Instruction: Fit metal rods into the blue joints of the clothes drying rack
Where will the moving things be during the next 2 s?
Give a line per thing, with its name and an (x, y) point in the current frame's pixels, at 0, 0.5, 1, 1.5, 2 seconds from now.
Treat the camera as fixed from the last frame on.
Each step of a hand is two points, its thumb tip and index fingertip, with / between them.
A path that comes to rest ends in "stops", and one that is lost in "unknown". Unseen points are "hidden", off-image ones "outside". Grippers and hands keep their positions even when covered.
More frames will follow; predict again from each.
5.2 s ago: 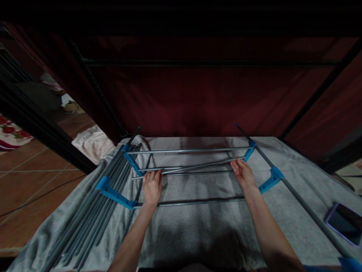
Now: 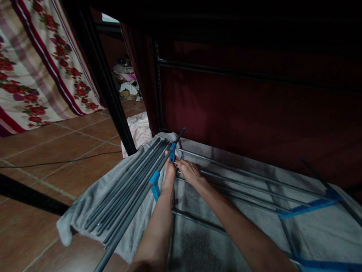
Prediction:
silver metal rod: (235, 182) (235, 181) (234, 181) (233, 180) (226, 177)
left hand: (168, 151)/(174, 157) (169, 151)/(175, 158) (168, 151)/(173, 158) (168, 152)/(174, 157) (176, 175)/(175, 174)
right hand: (180, 165)/(175, 163) (178, 164)/(175, 164) (180, 166)/(176, 159) (222, 192)/(214, 181) (259, 223)/(252, 213)

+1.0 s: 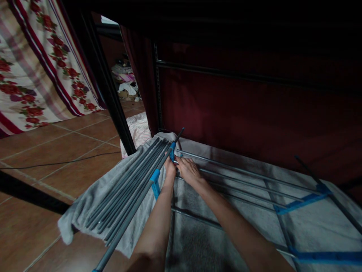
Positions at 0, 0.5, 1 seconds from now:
silver metal rod: (232, 179) (231, 178) (224, 175)
left hand: (168, 150)/(173, 157) (167, 151)/(174, 156) (175, 173)/(175, 173)
right hand: (179, 165)/(175, 158) (219, 189)/(213, 178) (255, 219)/(250, 210)

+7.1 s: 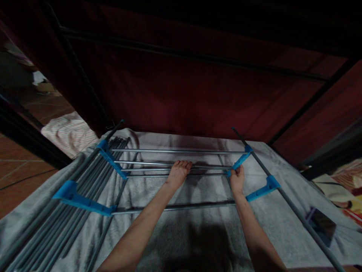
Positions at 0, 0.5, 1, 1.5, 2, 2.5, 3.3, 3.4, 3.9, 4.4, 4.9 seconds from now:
left hand: (186, 169)/(192, 165) (186, 166)/(193, 162) (186, 165)/(193, 160) (186, 165)/(193, 160) (185, 165)/(193, 160) (185, 164)/(192, 161) (184, 167)/(192, 158) (179, 170)/(188, 159) (139, 175)/(140, 170) (109, 154)/(102, 146) (114, 153)/(114, 150)
right hand: (232, 169)/(234, 164) (236, 168)/(235, 162) (234, 164)/(235, 164) (234, 163)/(234, 165) (234, 163)/(234, 166) (233, 164)/(233, 166) (232, 168)/(233, 164) (231, 170)/(232, 165) (224, 179)/(228, 170) (200, 157)/(197, 148) (198, 156)/(197, 152)

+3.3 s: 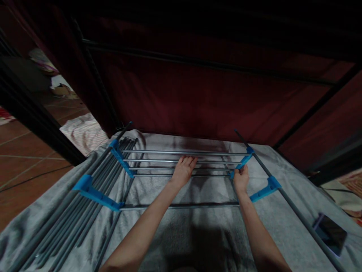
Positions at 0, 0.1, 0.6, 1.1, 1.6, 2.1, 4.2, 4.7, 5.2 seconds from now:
drying rack frame with blue joints: (182, 189) (182, 189) (184, 189) (185, 191) (190, 190) stops
left hand: (190, 167)/(198, 159) (185, 170)/(194, 159) (148, 173)/(149, 168) (122, 152)/(116, 144) (126, 152)/(126, 148) (126, 152)/(127, 149) (129, 152)/(130, 149) (125, 151)/(130, 152) (127, 150)/(129, 148)
right hand: (237, 170)/(238, 166) (235, 171)/(237, 167) (229, 180)/(232, 171) (206, 157)/(203, 149) (204, 157)/(202, 153) (204, 157)/(202, 153) (205, 157)/(203, 151) stops

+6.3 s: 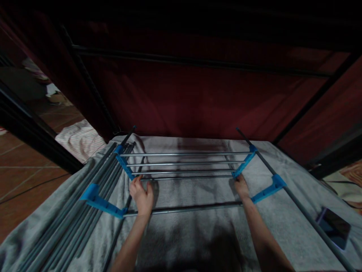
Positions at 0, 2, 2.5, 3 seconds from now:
left hand: (148, 183)/(142, 176) (177, 180)/(179, 178) stops

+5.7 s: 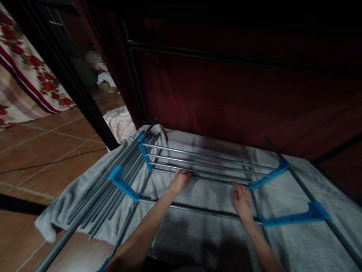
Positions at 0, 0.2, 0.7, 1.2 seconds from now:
left hand: (190, 178)/(193, 176) (189, 178)/(193, 175) (154, 175)/(155, 173) (152, 173)/(153, 171)
right hand: (237, 192)/(234, 185) (226, 188)/(221, 181) (223, 185)/(220, 182) (223, 185)/(220, 182)

